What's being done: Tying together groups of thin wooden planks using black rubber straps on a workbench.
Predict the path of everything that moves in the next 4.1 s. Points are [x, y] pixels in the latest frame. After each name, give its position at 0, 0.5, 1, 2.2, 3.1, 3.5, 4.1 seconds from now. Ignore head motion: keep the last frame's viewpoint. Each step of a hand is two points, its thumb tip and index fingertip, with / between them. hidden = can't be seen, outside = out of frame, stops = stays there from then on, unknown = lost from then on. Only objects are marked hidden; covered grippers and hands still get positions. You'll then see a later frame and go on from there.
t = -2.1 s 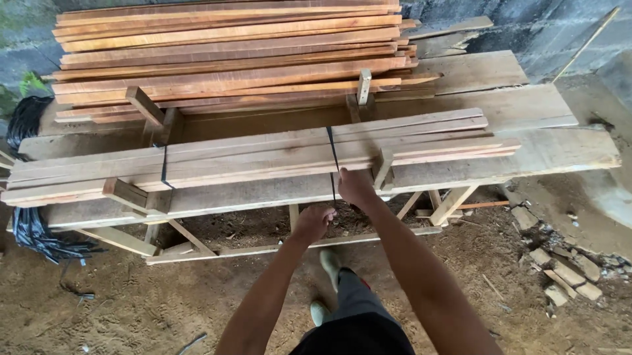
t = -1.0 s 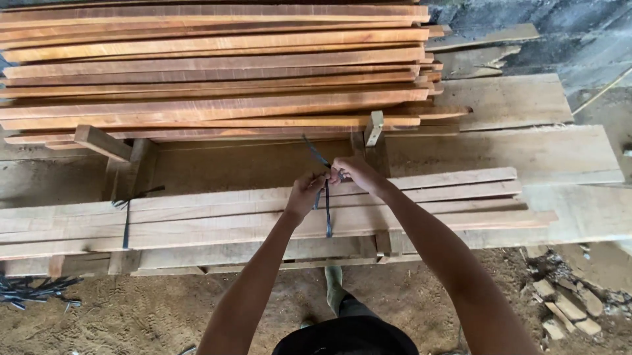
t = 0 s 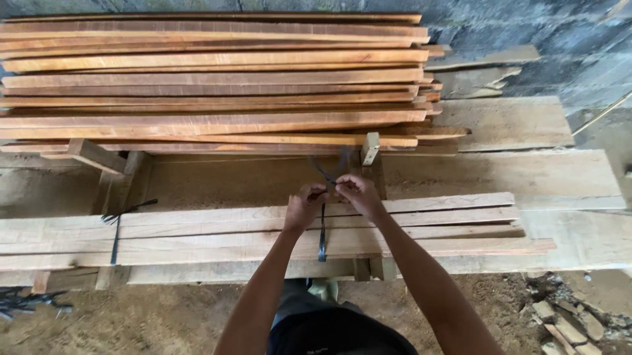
black rubber strap: [323, 221] [322, 223] [324, 223] [326, 224] [328, 221] [335, 223] [338, 226]
left hand: [325, 195]/[323, 188] [328, 201]/[331, 193] [334, 199]/[327, 205] [328, 186]/[320, 207] [327, 197]/[325, 193] [331, 198]/[318, 209] [333, 200]/[317, 213]
right hand: [338, 189]/[338, 183] [335, 191]/[333, 191] [337, 190]/[336, 187] [335, 198]/[331, 191] [339, 178]/[338, 184] [335, 192]/[331, 190] [332, 196]/[330, 195]

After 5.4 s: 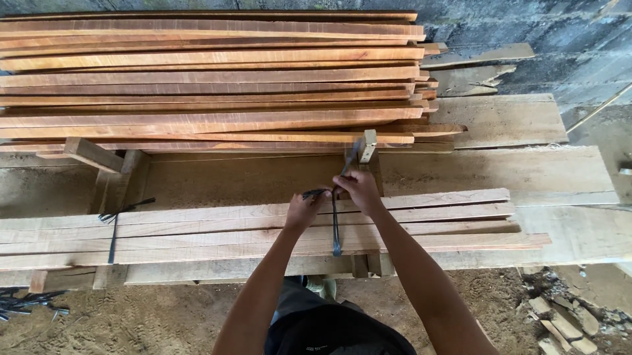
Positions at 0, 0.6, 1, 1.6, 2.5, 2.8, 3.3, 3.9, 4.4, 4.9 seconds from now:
left hand: [332, 189]/[322, 204] [329, 190]/[319, 203] [330, 189]/[320, 201] [327, 195]/[325, 196] [328, 211]/[326, 215] [317, 189]/[328, 198] [330, 209]/[335, 222] [330, 215]/[333, 222] [329, 219]/[332, 217] [322, 211]/[324, 223]
right hand: [335, 179]/[335, 180] [333, 185]/[333, 184] [333, 178]/[336, 181] [334, 174]/[338, 182] [334, 173]/[336, 178] [330, 166]/[333, 174] [333, 159]/[335, 170] [309, 171]/[318, 181] [310, 170]/[320, 179] [313, 163]/[321, 176]

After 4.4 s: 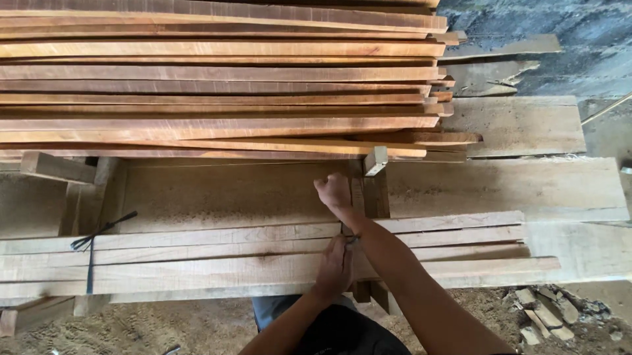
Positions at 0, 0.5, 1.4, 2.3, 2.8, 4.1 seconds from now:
black rubber strap: [350, 241] [347, 248] [342, 246] [344, 250] [338, 252] [340, 254]
left hand: [349, 248]/[352, 245] [341, 239]/[343, 253] [336, 244]/[343, 244] [331, 240]/[339, 254] [327, 235]/[334, 254] [327, 244]/[333, 260]

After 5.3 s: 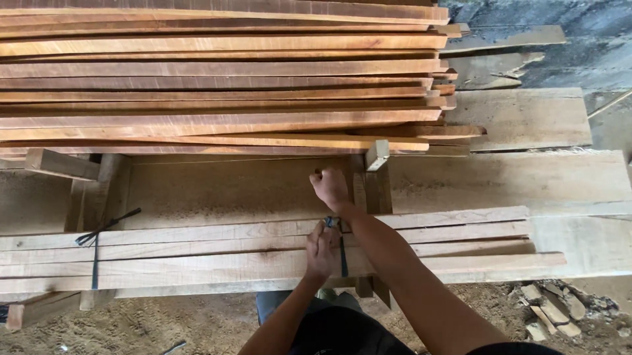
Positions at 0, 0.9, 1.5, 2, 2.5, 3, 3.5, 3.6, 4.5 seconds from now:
left hand: [325, 227]/[331, 244] [332, 235]/[336, 253] [326, 227]/[338, 238] [328, 227]/[335, 246] [328, 233]/[338, 249] [318, 226]/[330, 241] [323, 224]/[333, 239] [325, 218]/[333, 238] [334, 199]/[334, 207]
right hand: [315, 174]/[323, 186] [323, 172]/[330, 185] [314, 182]/[322, 192] [318, 172]/[326, 184] [321, 174]/[328, 188] [308, 183]/[317, 194] [323, 168]/[330, 181] [339, 163]/[343, 179] [359, 242]/[351, 232]

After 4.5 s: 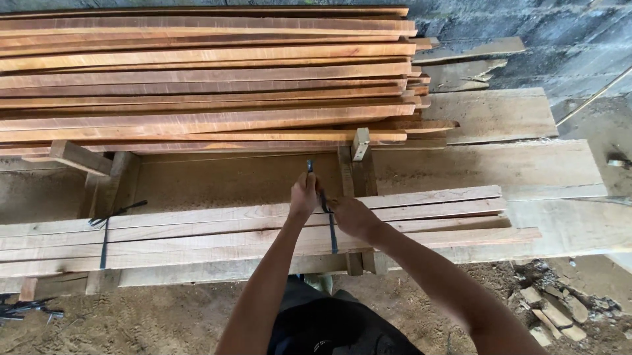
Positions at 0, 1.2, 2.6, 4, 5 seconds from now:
left hand: [314, 179]/[315, 188] [324, 191]/[322, 200] [333, 199]/[330, 193] [330, 201]/[319, 194] [312, 199]/[302, 198]
right hand: [335, 212]/[328, 206] [331, 217]/[323, 204] [314, 162]/[314, 166] [332, 201]/[330, 198] [330, 202]/[333, 203]

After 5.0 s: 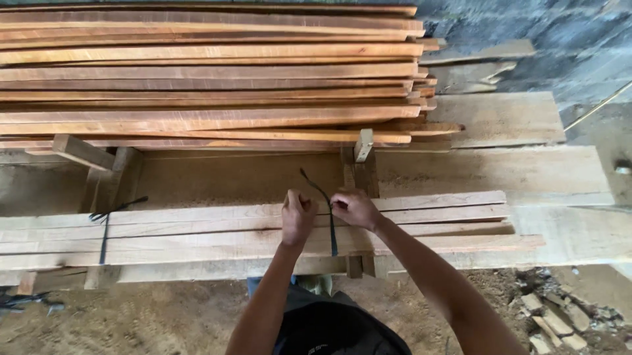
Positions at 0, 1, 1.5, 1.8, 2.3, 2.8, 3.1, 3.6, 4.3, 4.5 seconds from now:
black rubber strap: [332, 219] [332, 222] [330, 217] [334, 215] [331, 220] [328, 220] [331, 220] [335, 239] stops
left hand: [313, 199]/[303, 198] [330, 204]/[325, 204] [329, 208]/[324, 210] [326, 204]/[323, 203] [332, 207]/[328, 215] [326, 203]/[325, 213] [327, 205]/[325, 215] [300, 199]/[294, 204] [298, 204]/[294, 207] [296, 216]/[288, 199]
right hand: [332, 204]/[335, 204] [334, 198]/[334, 201] [332, 192]/[333, 190] [336, 188]/[336, 190] [324, 177]/[337, 187] [321, 183]/[330, 188] [323, 178]/[330, 186] [319, 195]/[326, 201] [311, 191]/[320, 196] [313, 195]/[321, 206]

